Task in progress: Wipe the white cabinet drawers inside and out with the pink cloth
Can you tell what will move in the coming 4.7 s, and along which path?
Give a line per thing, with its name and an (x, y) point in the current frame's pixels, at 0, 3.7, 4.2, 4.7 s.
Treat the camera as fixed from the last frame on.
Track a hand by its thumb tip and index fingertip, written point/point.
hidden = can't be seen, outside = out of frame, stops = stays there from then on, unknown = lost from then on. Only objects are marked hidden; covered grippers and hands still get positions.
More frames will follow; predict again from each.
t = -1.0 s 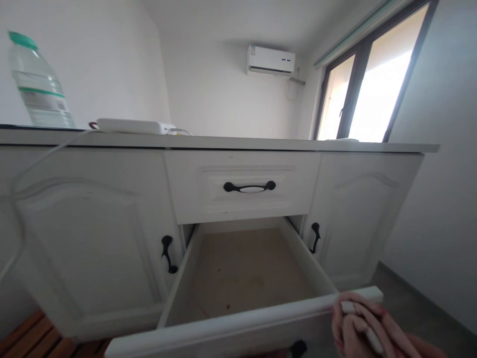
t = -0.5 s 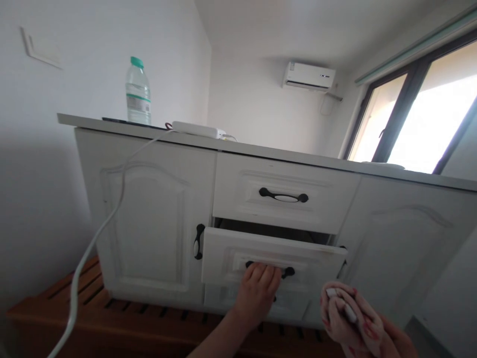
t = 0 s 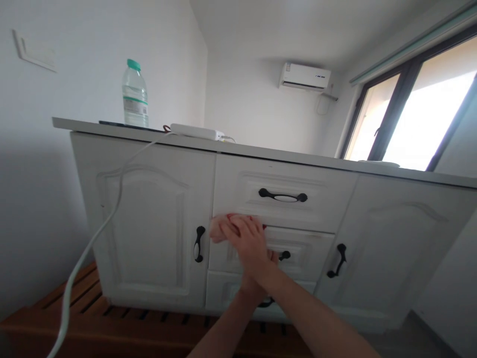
pink cloth: (227, 226) (303, 286) (305, 257) (301, 278)
right hand: (229, 239)/(216, 228) (300, 289)/(294, 286) (307, 255)/(302, 247) (302, 279)/(296, 270)

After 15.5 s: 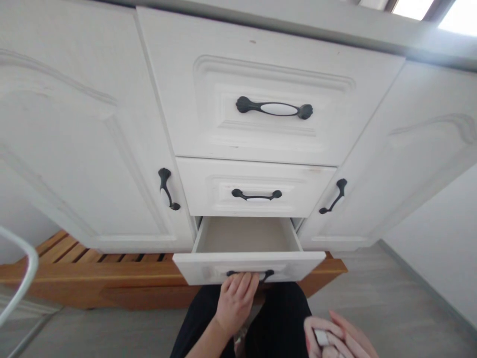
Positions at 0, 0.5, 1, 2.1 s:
white drawer with black handle: (249, 266) (248, 234) stops
left hand: (253, 287)/(258, 275) (245, 248)/(254, 237) (240, 309)/(250, 282) (245, 344)/(250, 337)

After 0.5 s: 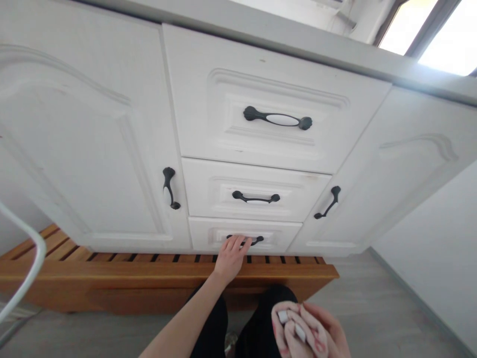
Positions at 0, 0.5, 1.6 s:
left hand: (241, 250)/(250, 240) (234, 312)/(244, 285) (236, 349)/(242, 342)

